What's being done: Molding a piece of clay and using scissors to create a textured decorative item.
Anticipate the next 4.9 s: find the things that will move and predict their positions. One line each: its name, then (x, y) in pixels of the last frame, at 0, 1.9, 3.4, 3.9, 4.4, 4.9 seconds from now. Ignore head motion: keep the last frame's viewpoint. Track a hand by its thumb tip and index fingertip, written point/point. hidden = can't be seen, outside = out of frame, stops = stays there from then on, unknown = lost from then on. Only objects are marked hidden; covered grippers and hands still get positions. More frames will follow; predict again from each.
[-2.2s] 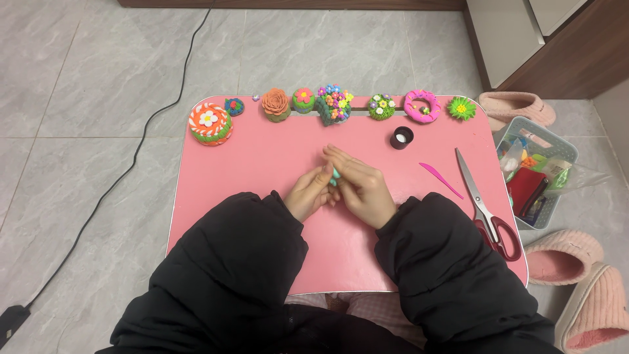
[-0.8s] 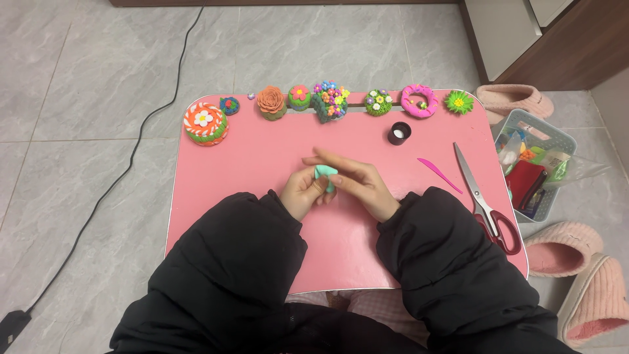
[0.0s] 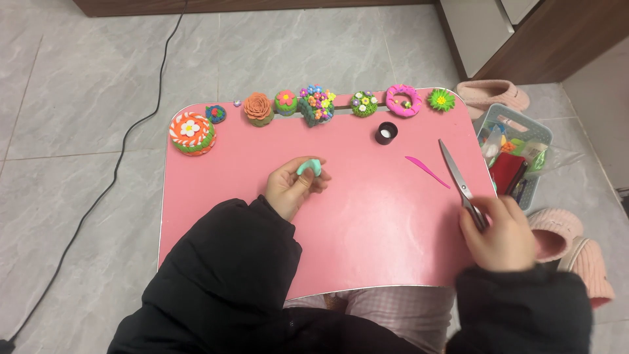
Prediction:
mint green clay piece: (311, 167) (359, 169) (291, 163) (286, 148) (278, 139) (264, 153)
red-handled scissors: (465, 192) (479, 192) (495, 190) (367, 177) (337, 197) (352, 184)
left hand: (311, 170)/(321, 163) (374, 166)/(370, 128) (281, 147)/(294, 157) (286, 140)/(296, 137) (268, 130)/(277, 114) (252, 126)/(283, 127)
right hand: (466, 213)/(475, 204) (384, 131)/(371, 96) (481, 227)/(500, 190) (392, 199)/(356, 190) (367, 217)/(335, 212) (360, 216)/(365, 186)

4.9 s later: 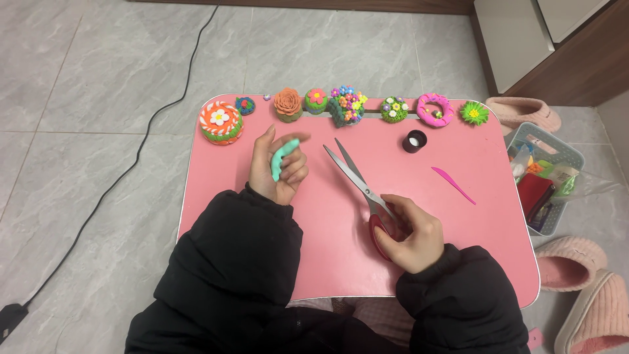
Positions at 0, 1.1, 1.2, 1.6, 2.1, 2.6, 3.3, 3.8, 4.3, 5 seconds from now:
mint green clay piece: (281, 155) (275, 163) (279, 162) (288, 150) (286, 167) (306, 176) (350, 193) (375, 187) (363, 193) (385, 190)
red-handled scissors: (371, 196) (365, 206) (363, 205) (364, 201) (363, 201) (394, 216) stops
left hand: (271, 127)/(303, 130) (276, 135)/(288, 139) (277, 137)/(292, 131) (280, 128)/(295, 129) (294, 150)/(300, 122) (325, 148)/(347, 129) (317, 139)/(354, 100) (327, 153)/(383, 121) (323, 135)/(357, 101) (388, 142)/(380, 102)
right hand: (374, 228)/(382, 198) (375, 235)/(381, 200) (375, 234)/(380, 199) (375, 230)/(381, 199) (375, 226)/(380, 205) (338, 187)/(341, 138) (376, 187)/(380, 110) (424, 146)/(417, 91) (422, 200)/(407, 113) (442, 145)/(424, 99)

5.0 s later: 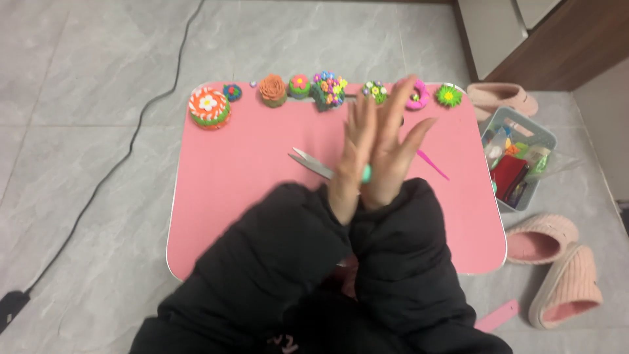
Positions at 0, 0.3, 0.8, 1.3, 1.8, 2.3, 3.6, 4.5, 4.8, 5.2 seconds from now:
mint green clay piece: (366, 174) (368, 178) (366, 177) (281, 132) (268, 116) (296, 137) (304, 144) (282, 157) (287, 163) (285, 164)
red-handled scissors: (324, 171) (324, 171) (324, 171) (335, 183) (345, 184) (365, 172) (356, 173) (367, 172) (364, 175) (361, 178)
left hand: (368, 129)/(360, 90) (369, 137)/(365, 105) (379, 183)/(380, 148) (279, 125)/(281, 123) (264, 118)/(265, 105) (284, 134)/(289, 121) (295, 142)/(291, 124) (279, 144)/(299, 152) (310, 175)/(311, 160) (312, 166)/(309, 164)
right hand: (416, 128)/(398, 84) (407, 134)/(380, 95) (441, 124)/(425, 101) (359, 213)/(367, 187) (372, 216)/(374, 186) (382, 204)/(378, 160) (375, 202)/(373, 158) (394, 203)/(394, 158) (390, 203)/(387, 161) (381, 203)/(380, 163)

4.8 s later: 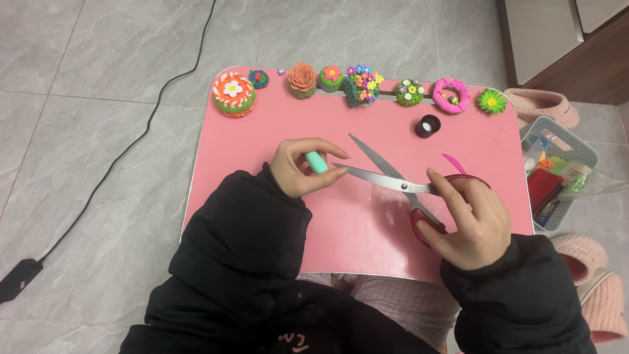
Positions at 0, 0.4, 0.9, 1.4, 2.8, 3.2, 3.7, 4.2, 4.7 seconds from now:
mint green clay piece: (316, 162) (314, 164) (318, 167) (322, 176) (328, 141) (336, 146) (338, 147) (338, 148) (325, 145)
red-handled scissors: (406, 187) (401, 189) (403, 192) (404, 196) (408, 193) (394, 187) (393, 186) (393, 190) (407, 199)
left hand: (339, 177)/(343, 161) (343, 168)/(340, 165) (340, 171)/(342, 166) (339, 184)/(340, 182) (329, 145)/(330, 132) (336, 145)/(334, 128) (337, 147)/(333, 128) (334, 142)/(330, 137) (321, 128)/(323, 130)
right hand: (425, 215)/(430, 171) (414, 213)/(421, 172) (422, 213)/(425, 177) (430, 216)/(427, 178) (424, 224)/(423, 183) (410, 213)/(412, 175) (411, 210)/(411, 176) (414, 212)/(408, 186) (418, 229)/(423, 194)

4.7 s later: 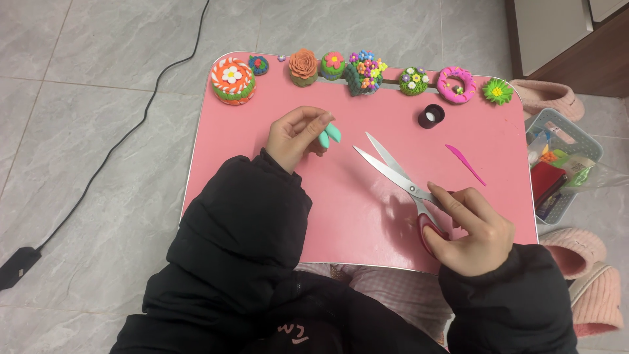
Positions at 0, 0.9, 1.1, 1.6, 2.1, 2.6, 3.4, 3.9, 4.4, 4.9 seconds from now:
mint green clay piece: (329, 135) (332, 140) (332, 141) (336, 144) (329, 124) (331, 127) (332, 132) (323, 121) (330, 123) (331, 123)
red-handled scissors: (414, 191) (395, 183) (395, 183) (397, 185) (382, 202) (379, 200) (377, 202) (381, 207) (380, 201) (380, 198)
left hand: (326, 118)/(327, 120) (337, 129)/(332, 129) (339, 131)/(333, 129) (337, 129)/(334, 131) (316, 113)/(326, 108) (322, 118)/(332, 110) (322, 118)/(330, 114) (307, 111)/(319, 103) (317, 115)/(327, 102) (319, 117)/(328, 104)
right hand: (423, 221)/(429, 186) (411, 208)/(413, 178) (413, 208)/(411, 177) (420, 213)/(413, 184) (400, 235)/(387, 213) (390, 234)/(384, 209) (381, 240)/(385, 209) (397, 243)/(384, 217) (391, 230)/(380, 209) (387, 228)/(379, 206)

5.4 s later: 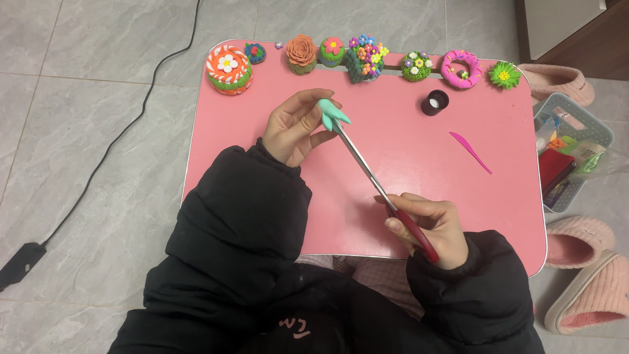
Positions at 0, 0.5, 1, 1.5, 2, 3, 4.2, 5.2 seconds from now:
mint green clay piece: (330, 113) (328, 111) (331, 119) (334, 121) (327, 115) (337, 129) (332, 128) (333, 135)
red-handled scissors: (379, 189) (382, 193) (380, 191) (381, 191) (384, 198) (387, 192) (390, 197) (384, 196)
left hand: (319, 107)/(329, 94) (315, 102)/(325, 93) (318, 102)/(329, 101) (324, 107)/(332, 106) (313, 96)/(325, 96) (327, 111)/(337, 115) (322, 102)/(331, 113) (330, 108)/(329, 126)

